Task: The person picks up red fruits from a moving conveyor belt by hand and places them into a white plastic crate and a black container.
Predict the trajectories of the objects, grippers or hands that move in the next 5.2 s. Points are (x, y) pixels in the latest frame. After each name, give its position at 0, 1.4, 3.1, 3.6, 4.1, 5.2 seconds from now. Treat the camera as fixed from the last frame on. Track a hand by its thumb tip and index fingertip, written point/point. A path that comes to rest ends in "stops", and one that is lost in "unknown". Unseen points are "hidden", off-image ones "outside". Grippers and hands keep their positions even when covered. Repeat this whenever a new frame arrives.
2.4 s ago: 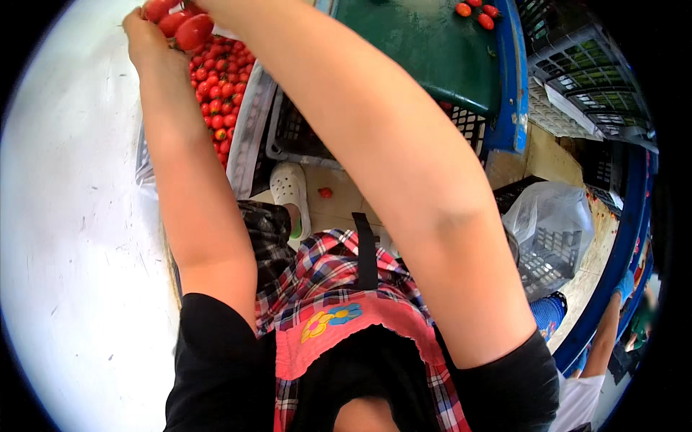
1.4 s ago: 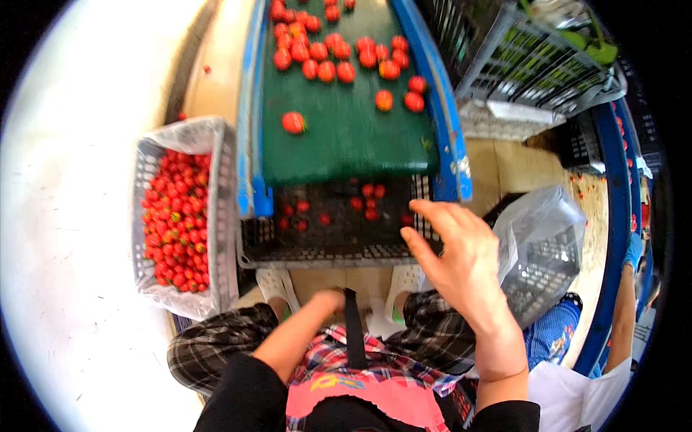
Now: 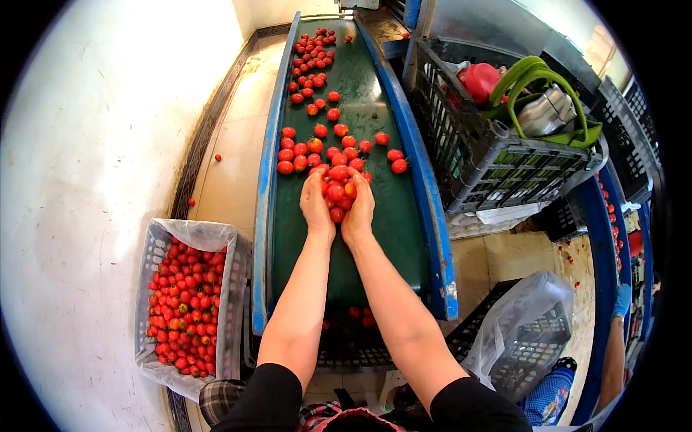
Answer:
handful of red tomatoes: (338, 192) (340, 198) (320, 205) (317, 206) (332, 182) hidden
left hand: (314, 174)/(323, 168) (345, 199)/(331, 179) (330, 213)/(311, 187) (335, 211)/(297, 183) (313, 161)/(318, 152) (246, 276)/(228, 259)
right hand: (358, 175)/(349, 167) (351, 186)/(355, 180) (327, 199)/(328, 192) (369, 254)/(395, 210) (342, 162)/(345, 155) (312, 272)/(316, 246)

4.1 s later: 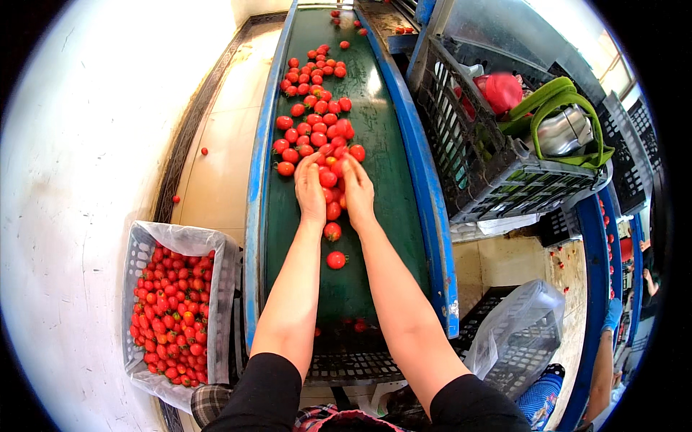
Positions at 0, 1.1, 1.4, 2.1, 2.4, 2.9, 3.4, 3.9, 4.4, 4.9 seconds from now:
handful of red tomatoes: hidden hidden hidden (314, 219) (337, 200) (347, 180) (237, 242) hidden hidden hidden
left hand: (312, 163)/(318, 152) (242, 298)/(221, 280) (335, 253)/(288, 222) (343, 247)/(296, 208) (335, 205)/(302, 180) (318, 157)/(329, 149) (195, 225)/(208, 203) (162, 259)/(136, 239) (327, 224)/(304, 196) (351, 300)/(338, 279)
right hand: (343, 165)/(347, 156) (310, 286)/(315, 260) (378, 238)/(396, 217) (375, 308)/(377, 286) (360, 226)/(389, 192) (372, 161)/(362, 150) (265, 212)/(250, 198) (328, 227)/(359, 210) (331, 184)/(328, 179) (335, 204)/(333, 194)

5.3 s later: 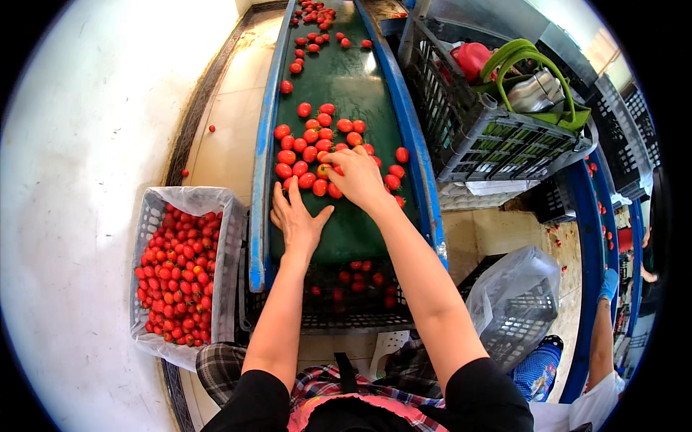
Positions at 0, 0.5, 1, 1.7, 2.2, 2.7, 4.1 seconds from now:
yellowish red tomato: (324, 171) (365, 267) hidden hidden hidden hidden hidden
handful of red tomatoes: hidden (338, 201) (340, 165) (326, 184) (134, 284) hidden hidden
handful of red tomatoes: hidden hidden hidden hidden hidden (349, 154) (365, 153)
left hand: (326, 211)/(294, 177) (340, 215)/(295, 181) (343, 178)/(326, 144) (288, 164)/(307, 155) (119, 274)/(120, 279) (344, 223)/(308, 189) (363, 140)/(360, 140)
right hand: (329, 174)/(326, 161) (366, 237)/(381, 199) (353, 161)/(362, 148) (345, 166)/(345, 152) (127, 266)/(133, 223) (370, 155)/(368, 143) (371, 140)/(372, 131)

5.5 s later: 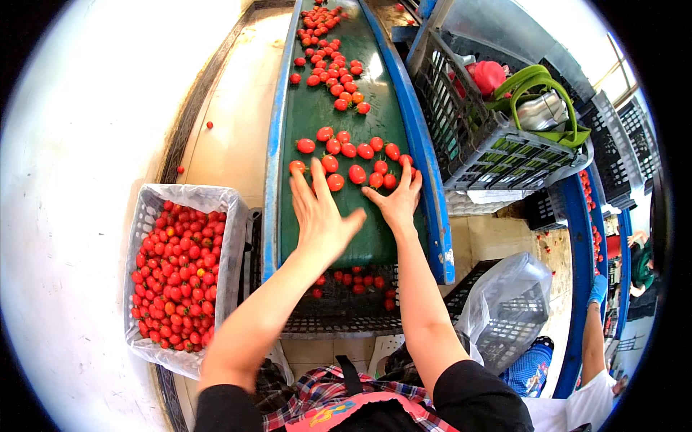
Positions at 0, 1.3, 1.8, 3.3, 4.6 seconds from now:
handful of red tomatoes: (351, 171) (187, 249) hidden hidden hidden
red tomato: hidden (376, 221) (378, 197) hidden hidden
handful of red tomatoes: hidden (370, 157) (370, 157) (154, 307) hidden
left hand: (358, 214)/(312, 160) (161, 242)/(169, 221) (340, 235)/(306, 200) (131, 263)/(137, 248) (325, 138)/(330, 130)
right hand: (365, 191)/(410, 159) (196, 208)/(204, 180) (372, 198)/(377, 184) (160, 261)/(171, 214) (370, 138)/(354, 130)

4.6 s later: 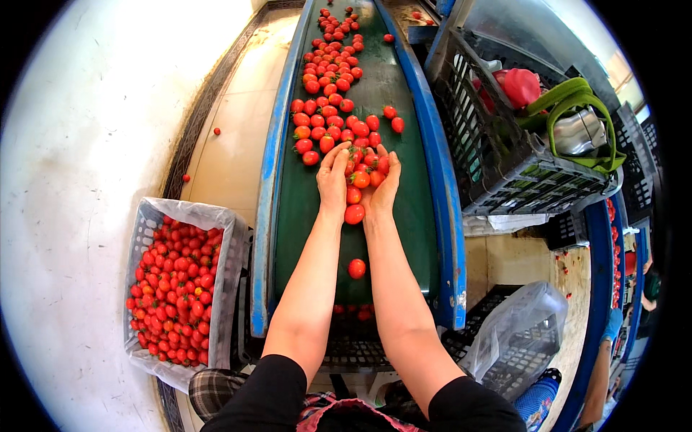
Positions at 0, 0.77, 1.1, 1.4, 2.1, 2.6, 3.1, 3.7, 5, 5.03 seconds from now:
red tomato: hidden (368, 197) (381, 206) (383, 225) hidden hidden hidden hidden hidden hidden
handful of red tomatoes: hidden hidden hidden hidden (366, 165) (306, 247) hidden hidden hidden hidden
handful of red tomatoes: hidden hidden hidden hidden hidden hidden hidden (346, 191) (262, 280) (260, 282)
left hand: (342, 150)/(348, 142) (243, 254)/(213, 228) (336, 234)/(305, 194) (345, 203)/(303, 159) (348, 144)/(347, 136) (271, 228)/(294, 213) (112, 296)/(106, 285) (347, 209)/(300, 180) (249, 283)/(227, 258) (238, 283)/(218, 262)
right hand: (392, 154)/(375, 143) (344, 240)/(383, 214) (368, 221)/(391, 195) (372, 229)/(384, 213) (401, 150)/(385, 146) (346, 217)/(325, 211) (287, 257)/(289, 239) (413, 200)/(414, 196) (318, 238)/(273, 242) (303, 240)/(260, 244)

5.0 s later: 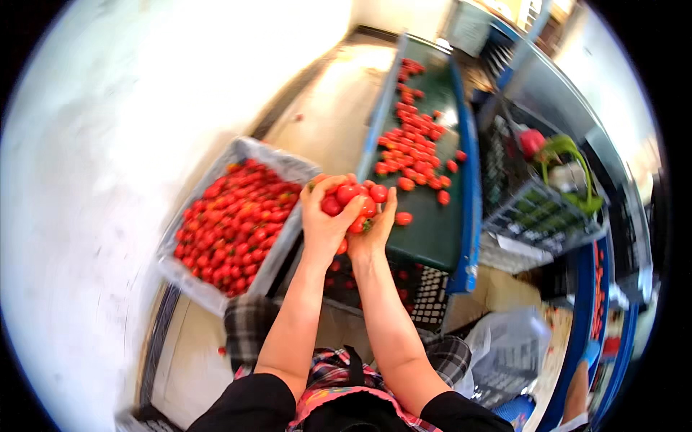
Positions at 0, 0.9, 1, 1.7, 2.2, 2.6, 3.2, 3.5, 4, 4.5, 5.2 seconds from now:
handful of red tomatoes: (353, 205) (213, 199) hidden hidden hidden hidden hidden hidden hidden hidden hidden
handful of red tomatoes: hidden hidden hidden (402, 187) (409, 168) (335, 163) hidden hidden hidden hidden hidden
handful of red tomatoes: hidden hidden hidden hidden hidden hidden (395, 218) (410, 192) (403, 191) (413, 184) (407, 180)
left hand: (343, 197)/(331, 181) (226, 197)/(215, 194) (242, 191)/(232, 185) (400, 194)/(378, 162) (407, 144)/(407, 143) (326, 133)/(339, 137) (392, 255)/(388, 213) (414, 211)/(407, 176) (410, 210)/(400, 174) (413, 188)/(401, 161) (404, 149)/(404, 143)
right hand: (388, 187)/(359, 182) (399, 288)/(404, 275) (424, 256)/(437, 240) (409, 192)/(438, 181) (419, 150)/(420, 145) (346, 134)/(350, 127) (390, 218)/(413, 200) (423, 173)/(436, 162) (431, 171)/(440, 161) (418, 197)/(438, 185) (419, 170)/(421, 165)

